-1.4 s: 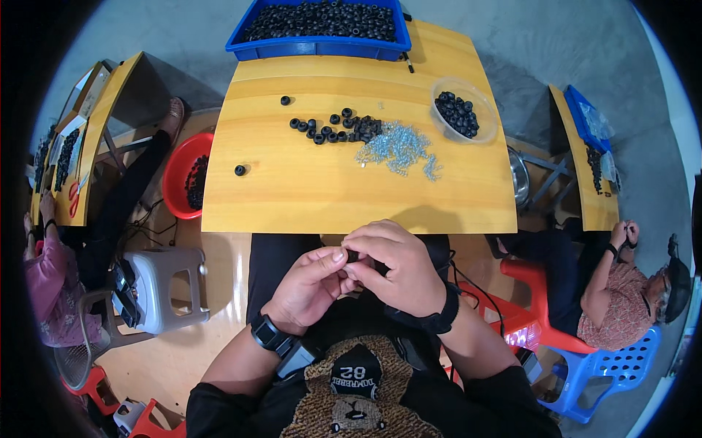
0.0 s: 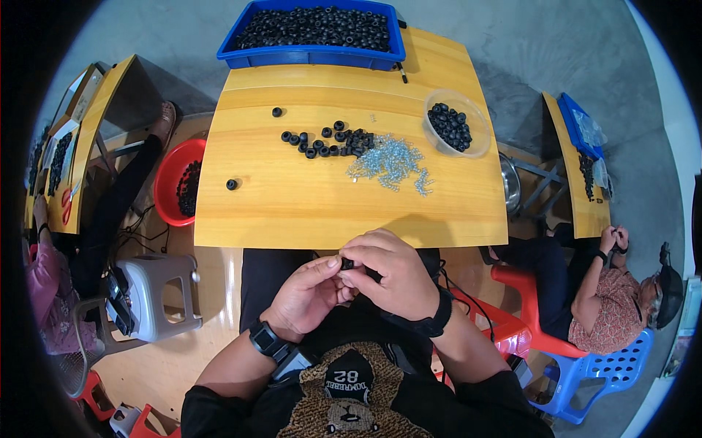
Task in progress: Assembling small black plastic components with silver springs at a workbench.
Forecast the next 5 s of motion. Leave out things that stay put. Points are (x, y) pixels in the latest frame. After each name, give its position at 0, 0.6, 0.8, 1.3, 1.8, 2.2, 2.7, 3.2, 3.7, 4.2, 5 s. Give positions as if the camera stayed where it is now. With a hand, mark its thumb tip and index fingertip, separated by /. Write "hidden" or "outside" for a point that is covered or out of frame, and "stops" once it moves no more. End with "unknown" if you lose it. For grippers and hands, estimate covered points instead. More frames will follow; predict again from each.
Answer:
black round plastic shell: (347, 264) (358, 257) (397, 216) hidden hidden hidden hidden hidden hidden hidden hidden
black round plastic shell: (335, 151) (335, 151) (335, 151) (335, 151) (335, 151) (335, 151) (337, 177) (341, 263) (339, 273) stops
left hand: (330, 260)/(350, 268) (342, 259)/(360, 263) (339, 250)/(361, 245) (314, 240)/(334, 234) (288, 232)/(310, 227) (295, 228)/(317, 223) (298, 229)/(316, 223) (330, 261)/(344, 254) (325, 271)/(339, 260) (321, 270)/(332, 262) (323, 267)/(338, 264)
right hand: (348, 277)/(348, 258) (360, 270)/(355, 251) (396, 226)/(398, 211) (422, 204)/(420, 195) (345, 189)/(349, 187) (338, 161)/(340, 148) (342, 186)/(342, 175) (345, 276)/(332, 255) (350, 288)/(337, 264) stops

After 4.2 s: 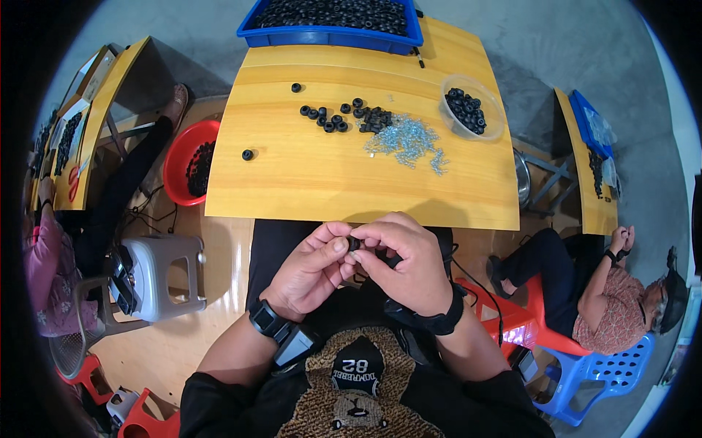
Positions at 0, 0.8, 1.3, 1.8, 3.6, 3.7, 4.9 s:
black round plastic shell: (352, 243) (353, 241) (349, 234) (347, 228) (346, 223) (348, 225) (358, 242)
small silver spring: hidden hidden hidden (445, 203) (453, 184) (453, 184) (373, 236)
left hand: (336, 241)/(346, 234) (338, 238)/(353, 236) (336, 237)/(351, 228) (334, 229)/(347, 223) (333, 223)/(345, 218) unknown
right hand: (359, 260)/(354, 233) (362, 257)/(352, 233) (388, 237)/(388, 220) (448, 206)/(452, 200) (459, 190)/(460, 174) (462, 197)/(463, 181) (380, 245)/(381, 234)

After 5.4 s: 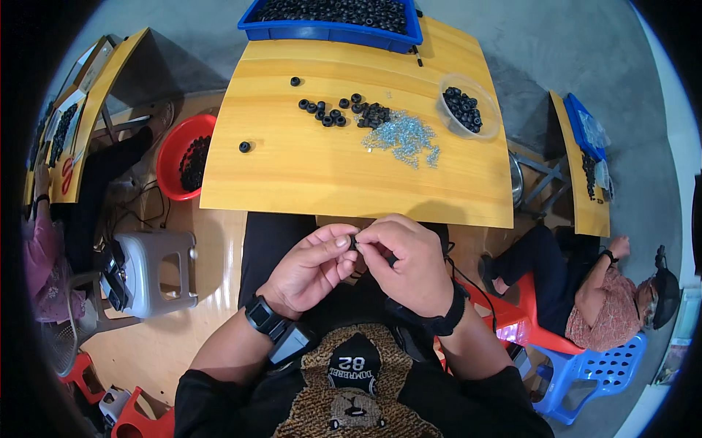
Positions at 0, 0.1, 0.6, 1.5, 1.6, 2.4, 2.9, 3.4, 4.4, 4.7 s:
black round plastic shell: (351, 242) (352, 243) (342, 234) (331, 226) (319, 220) (304, 189) (305, 187) (308, 187) (328, 208) (337, 225)
small silver spring: (356, 243) (354, 242) (344, 235) (332, 227) (320, 220) (304, 188) (306, 186) (309, 185) (330, 207) (339, 225)
small black plastic plunger: hidden hidden hidden hidden hidden (352, 122) (352, 122) (352, 122) (355, 205) (353, 233)
left hand: (338, 240)/(351, 231) (338, 241)/(353, 233) (329, 232)/(344, 224) (318, 224)/(331, 217) (307, 221)/(321, 213) (288, 189)/(303, 181) (291, 187)/(304, 180) (293, 185)/(307, 180) (311, 206)/(326, 199) (320, 223)/(335, 215)
right hand: (365, 249)/(366, 241) (366, 249)/(363, 240) (362, 248)/(351, 226) (368, 204)/(366, 189) (366, 190)/(368, 179) (375, 131)/(373, 128) (368, 136)/(369, 131) (364, 144)/(366, 137) (363, 220)/(366, 212) (359, 241)/(362, 231)

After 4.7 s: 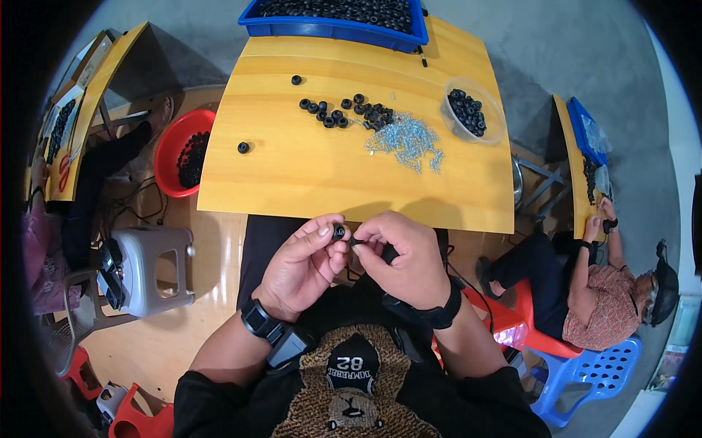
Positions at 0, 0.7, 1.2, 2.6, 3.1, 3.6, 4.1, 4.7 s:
black round plastic shell: (338, 231) (335, 234) (338, 229) (345, 235) (348, 238) (353, 250) (355, 244) (355, 235)
small black plastic plunger: (354, 242) (391, 210) (350, 237) (349, 239) (349, 242) (354, 257) (354, 251) (352, 239)
left hand: (321, 229)/(336, 220) (320, 231)/(332, 224) (322, 226)/(336, 219) (327, 236)/(343, 223) (333, 242)/(345, 225) (337, 256)/(349, 237) (338, 248)/(350, 231) (339, 240)/(350, 225)
right hand: (360, 248)/(363, 238) (387, 217)/(389, 207) (360, 244)/(356, 232) (362, 244)/(359, 232) (364, 245)/(363, 235) (371, 256)/(368, 244) (370, 251)/(368, 239) (370, 243)/(368, 231)

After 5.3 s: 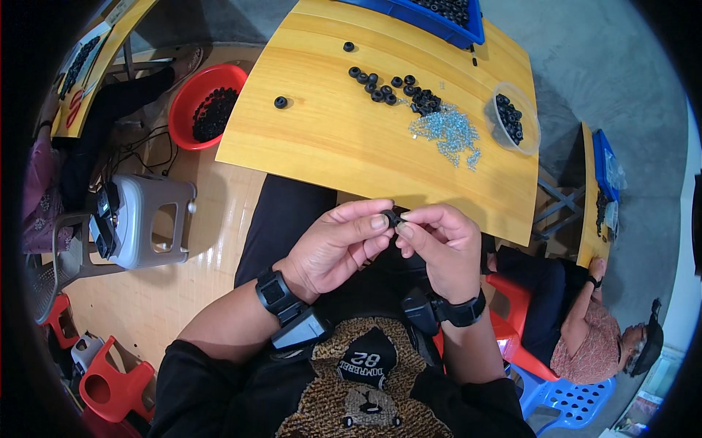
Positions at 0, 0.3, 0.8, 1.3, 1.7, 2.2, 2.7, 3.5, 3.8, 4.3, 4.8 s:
black round plastic shell: (389, 219) (390, 226) (389, 230) (388, 243) (389, 243) (393, 257) (393, 264) (392, 267) (386, 255) (388, 249) (379, 251)
small black plastic plunger: (398, 223) (399, 232) (398, 238) (403, 246) (398, 250) (402, 265) (400, 272) hidden hidden hidden hidden
left hand: (372, 221)/(384, 204) (372, 229)/(384, 210) (369, 236)/(382, 215) (374, 258)/(382, 229) (374, 260)/(382, 234) (382, 267)/(384, 236) (388, 271)/(384, 221) (382, 266)/(390, 228) (378, 256)/(385, 221) (377, 249)/(387, 224) (370, 246)/(377, 224)
right hand: (404, 231)/(404, 218) (402, 242)/(406, 227) (402, 251)/(408, 237) (405, 259)/(411, 245) (408, 256)/(412, 247) (400, 279)/(406, 251) (401, 293)/(380, 258) (386, 290)/(378, 258) (379, 277)/(371, 241) (386, 272)/(379, 240) (375, 267)/(370, 241)

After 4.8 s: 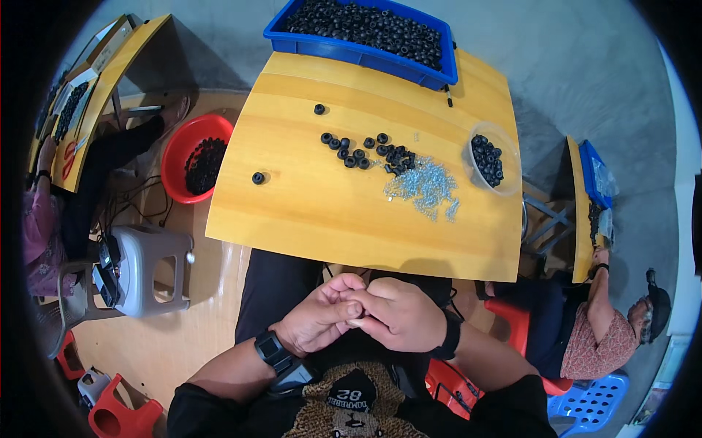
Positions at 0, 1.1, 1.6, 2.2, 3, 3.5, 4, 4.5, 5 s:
black round plastic shell: (362, 312) (371, 319) (370, 313) (347, 293) (344, 280) (342, 271) (349, 278) (340, 267) (356, 278)
left hand: (353, 308)/(359, 287) (362, 318)/(368, 294) (359, 314)/(368, 291) (331, 288)/(350, 273) (334, 276)/(351, 272) (329, 267)/(352, 262) (334, 276)/(353, 275) (327, 268)/(349, 263) (344, 292)/(365, 266)
right hand: (359, 326)/(352, 304) (367, 334)/(361, 316) (366, 332)/(363, 310) (348, 307)/(347, 288) (349, 294)/(349, 283) (350, 284)/(346, 265) (356, 291)/(352, 271) (353, 284)/(352, 259) (322, 287)/(358, 217)

